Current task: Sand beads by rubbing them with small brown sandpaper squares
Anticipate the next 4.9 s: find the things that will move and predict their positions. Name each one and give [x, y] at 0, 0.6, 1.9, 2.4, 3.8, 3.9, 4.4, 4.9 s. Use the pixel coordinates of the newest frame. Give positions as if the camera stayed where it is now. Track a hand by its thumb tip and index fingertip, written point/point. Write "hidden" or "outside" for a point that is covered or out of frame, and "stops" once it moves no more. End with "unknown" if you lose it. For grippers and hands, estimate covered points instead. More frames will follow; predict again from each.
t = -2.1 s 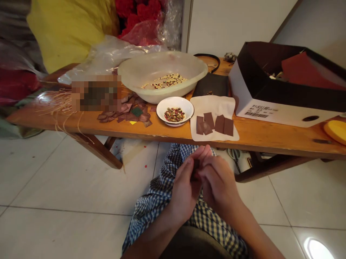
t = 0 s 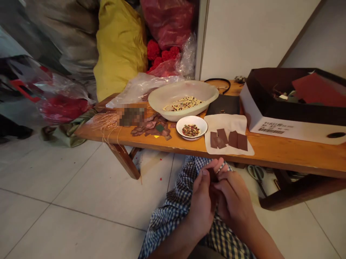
worn brown sandpaper square: [212, 176] [210, 176] [201, 184] [202, 191] [200, 176] [201, 177] [203, 182] [204, 187]
left hand: [206, 170]/[216, 163] [204, 169]/[213, 160] [200, 171]/[211, 172] [196, 170]/[209, 172] [195, 172]/[203, 170] [196, 173]/[204, 171] [196, 173]/[206, 173] [196, 175]/[207, 172]
right hand: [220, 186]/[218, 193] [223, 184]/[219, 190] [218, 184]/[218, 187] [215, 195]/[217, 200] [211, 204]/[204, 206] [211, 202]/[203, 203] [215, 204]/[212, 206] [227, 202]/[222, 197]

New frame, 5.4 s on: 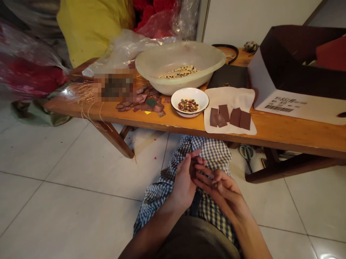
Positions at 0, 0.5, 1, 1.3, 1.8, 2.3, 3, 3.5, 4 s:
worn brown sandpaper square: [193, 167] [194, 167] [194, 166] [194, 165] [192, 166] [190, 166] [189, 168] [187, 166] [155, 157]
left hand: [189, 154]/[199, 152] [190, 155]/[200, 155] [191, 154]/[203, 154] [192, 153]/[202, 150] [187, 154]/[197, 151] [185, 155]/[195, 152] [183, 156]/[195, 153] [182, 155]/[192, 152] [147, 146]/[158, 141]
right hand: [219, 184]/[218, 184] [203, 167]/[199, 169] [198, 167]/[194, 169] [199, 167]/[194, 170] [198, 167]/[193, 168] [200, 170]/[193, 171] [197, 175]/[189, 175] [195, 173]/[189, 175] [198, 102]/[194, 103]

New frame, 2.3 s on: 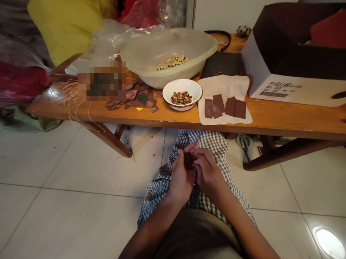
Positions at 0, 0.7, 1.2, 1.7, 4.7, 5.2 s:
worn brown sandpaper square: [188, 160] [187, 162] [185, 161] [151, 154] hidden hidden
left hand: [182, 149]/[192, 146] [180, 151]/[192, 147] [179, 150]/[189, 146] [142, 143]/[153, 138] unknown
right hand: [198, 163]/[191, 165] [195, 169]/[187, 169] [194, 167]/[187, 169] [191, 93]/[186, 94] unknown

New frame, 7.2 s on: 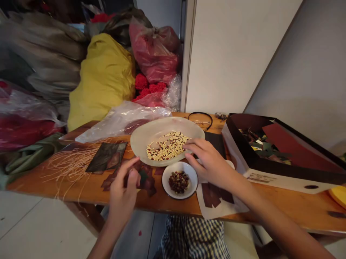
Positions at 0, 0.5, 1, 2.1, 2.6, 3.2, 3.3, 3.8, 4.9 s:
left hand: [136, 171]/[141, 163] [147, 168]/[148, 162] [147, 168]/[148, 162] [209, 248]/outside [217, 254]/outside outside outside outside outside/[222, 256]
right hand: [186, 157]/[179, 151] [154, 149]/[154, 147] [151, 150]/[151, 148] outside outside outside outside outside outside

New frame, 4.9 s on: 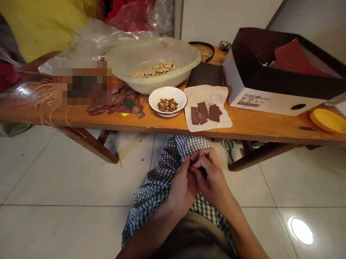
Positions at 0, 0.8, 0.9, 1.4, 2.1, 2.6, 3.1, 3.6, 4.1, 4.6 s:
dark brown sandpaper square: [192, 171] [191, 168] [191, 168] [193, 168] [192, 169] [192, 170] [192, 168] [187, 163] [183, 161] [182, 161]
left hand: [190, 157]/[201, 151] [189, 158]/[197, 156] [187, 159]/[196, 157] [185, 159]/[193, 156] [184, 159]/[193, 154] [183, 159]/[194, 155] [186, 155]/[196, 151] [179, 148]/[192, 144] [177, 149]/[188, 146] [177, 149]/[186, 149]
right hand: [199, 164]/[195, 168] [194, 168]/[190, 171] [193, 166]/[189, 168] [203, 155]/[196, 155] [201, 160]/[195, 159] [201, 171]/[196, 171] [204, 163]/[202, 167] [218, 156]/[219, 154] [213, 158]/[215, 155] [210, 160]/[214, 152]

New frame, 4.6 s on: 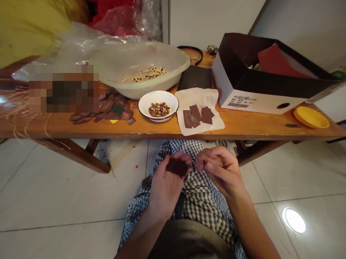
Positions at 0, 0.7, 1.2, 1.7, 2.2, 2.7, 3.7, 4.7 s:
small reddish bead: [204, 163] [199, 164] [200, 167] [196, 169] [198, 171] hidden hidden hidden
left hand: [171, 155]/[180, 154] [167, 157]/[175, 160] [168, 158]/[178, 159] [164, 159]/[177, 159] [164, 160]/[177, 160] [167, 160]/[176, 160] [169, 165]/[179, 156] [174, 163]/[182, 157]
right hand: [205, 166]/[208, 157] [199, 167]/[202, 162] [200, 170]/[205, 167] [198, 171]/[197, 167] [200, 171]/[200, 169] [185, 177]/[183, 177] [179, 169]/[172, 172] [181, 171]/[176, 172]

